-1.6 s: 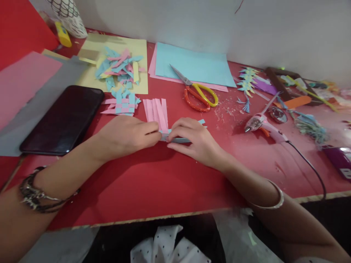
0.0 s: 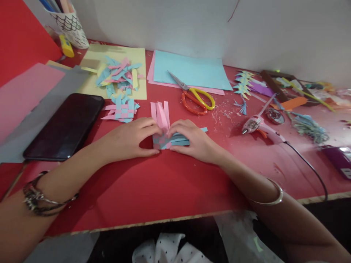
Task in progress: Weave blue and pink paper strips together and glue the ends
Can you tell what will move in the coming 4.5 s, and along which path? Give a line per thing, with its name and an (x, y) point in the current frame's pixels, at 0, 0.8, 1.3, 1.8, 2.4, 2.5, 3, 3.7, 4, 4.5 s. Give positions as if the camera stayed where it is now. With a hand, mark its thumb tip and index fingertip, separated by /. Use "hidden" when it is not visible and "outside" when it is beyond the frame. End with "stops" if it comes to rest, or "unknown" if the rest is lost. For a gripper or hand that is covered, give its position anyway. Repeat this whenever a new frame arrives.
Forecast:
left hand: (159, 149)/(160, 139) (161, 150)/(161, 142) (162, 149)/(158, 152) (160, 148)/(165, 151) (162, 151)/(166, 140) (161, 149)/(163, 142) (164, 157)/(162, 137) (162, 151)/(151, 140) (163, 151)/(152, 140) (162, 149)/(165, 141)
right hand: (168, 148)/(169, 141) (171, 147)/(169, 147) (171, 147)/(169, 145) (181, 147)/(173, 141) (177, 151)/(167, 133) (175, 152)/(167, 134) (169, 154)/(164, 135) (171, 150)/(167, 133) (171, 151)/(168, 132) (173, 149)/(167, 135)

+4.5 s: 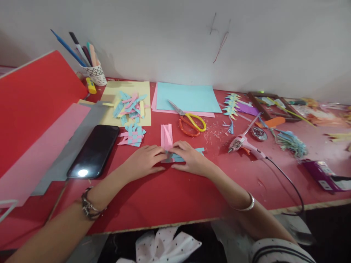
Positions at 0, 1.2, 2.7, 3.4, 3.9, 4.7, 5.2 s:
pink and blue woven paper strips: (169, 154) (168, 161) stops
pink hot glue gun: (244, 144) (244, 144) (244, 144) (244, 144) (244, 144) (243, 144) (231, 146)
left hand: (163, 167)/(166, 160) (166, 189)/(169, 169) (164, 189)/(170, 171) (165, 190)/(169, 172) (171, 173)/(168, 171) (166, 159)/(161, 172) (163, 157)/(164, 170)
right hand: (172, 166)/(167, 155) (171, 148)/(172, 149) (167, 155)/(165, 140) (186, 170)/(182, 162) (187, 160)/(185, 163) (245, 151)/(247, 146) (227, 154)/(235, 147)

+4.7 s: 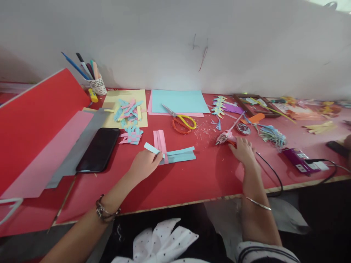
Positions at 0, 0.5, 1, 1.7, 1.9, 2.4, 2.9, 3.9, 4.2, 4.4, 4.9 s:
pink hot glue gun: (229, 137) (217, 138) (187, 143) (187, 143) (188, 143) (197, 142) (209, 142) (211, 127) (204, 132) stops
left hand: (161, 152)/(158, 164) (159, 150)/(160, 163) (158, 150)/(159, 164) (158, 150)/(162, 160) (158, 150)/(162, 160) (158, 150)/(161, 161) (159, 150)/(161, 161) (158, 150)/(162, 161) (158, 150)/(161, 161) (159, 150)/(160, 162) (166, 159)/(161, 161)
right hand: (230, 143)/(233, 139) (214, 146)/(221, 140) (188, 152)/(193, 145) (196, 150)/(193, 146) (200, 150)/(194, 146) (208, 150)/(203, 146) (217, 152)/(213, 148) (208, 136)/(212, 131) (202, 138)/(205, 133) (181, 142)/(180, 132) (176, 146)/(173, 145)

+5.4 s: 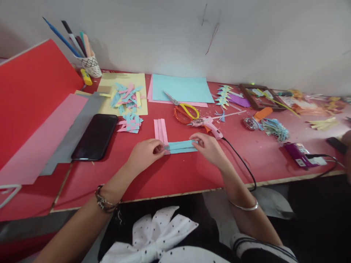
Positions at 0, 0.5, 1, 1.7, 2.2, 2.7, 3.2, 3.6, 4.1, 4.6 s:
left hand: (165, 151)/(162, 153) (167, 153)/(163, 151) (167, 153)/(164, 149) (167, 153)/(164, 148) (167, 153)/(163, 150) (160, 159)/(162, 154) (150, 168)/(157, 164) (156, 158)/(152, 142) (159, 160)/(157, 150) (157, 157)/(156, 148)
right hand: (193, 143)/(189, 141) (194, 146)/(190, 142) (188, 149)/(182, 146) (187, 153)/(184, 148) (182, 155)/(177, 149) (185, 146)/(177, 138) (186, 149)/(184, 144) (170, 143)/(165, 141) (170, 150)/(166, 149) (171, 155)/(168, 151)

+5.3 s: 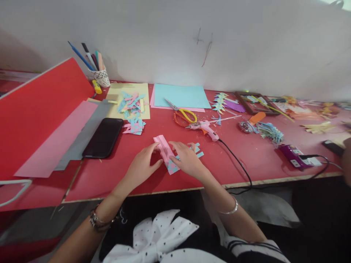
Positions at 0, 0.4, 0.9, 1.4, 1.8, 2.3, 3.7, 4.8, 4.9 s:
pink and blue woven paper strips: (171, 160) (170, 160) (169, 158) (170, 157) (170, 156) (169, 147) (167, 141) (158, 145) (159, 150)
left hand: (160, 159)/(161, 146) (157, 158)/(158, 147) (160, 165)/(163, 156) (166, 158)/(162, 168) (165, 160)/(163, 162) (158, 149)/(156, 152) (166, 141)/(165, 145) (158, 139)/(154, 147) (160, 143)/(156, 149)
right hand: (171, 154)/(168, 145) (170, 162)/(166, 150) (168, 167)/(169, 161) (170, 160)/(173, 163) (172, 161)/(171, 158) (175, 147)/(174, 149) (171, 145)/(173, 150) (187, 157)/(182, 155) (196, 151)/(192, 151)

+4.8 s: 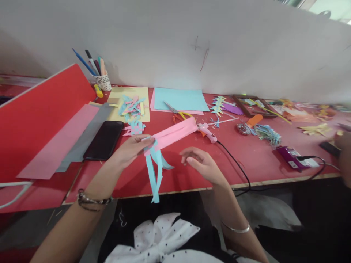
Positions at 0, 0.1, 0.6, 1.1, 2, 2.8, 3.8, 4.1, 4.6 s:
pink and blue woven paper strips: (157, 147) (158, 151) (168, 144) (155, 132) (159, 152) (157, 155) stops
left hand: (157, 141)/(154, 148) (159, 145)/(155, 151) (166, 137)/(164, 142) (152, 126)/(153, 128) (161, 146)/(159, 149) (152, 155)/(154, 153) (155, 146)/(157, 156) (154, 146)/(157, 154) (152, 145)/(156, 153)
right hand: (185, 158)/(180, 156) (194, 153)/(190, 152) (192, 149)/(182, 149) (168, 158)/(169, 170) (181, 152)/(177, 146) (174, 150)/(177, 154) (219, 144)/(215, 143) (206, 140)/(209, 140) (206, 135)/(206, 132)

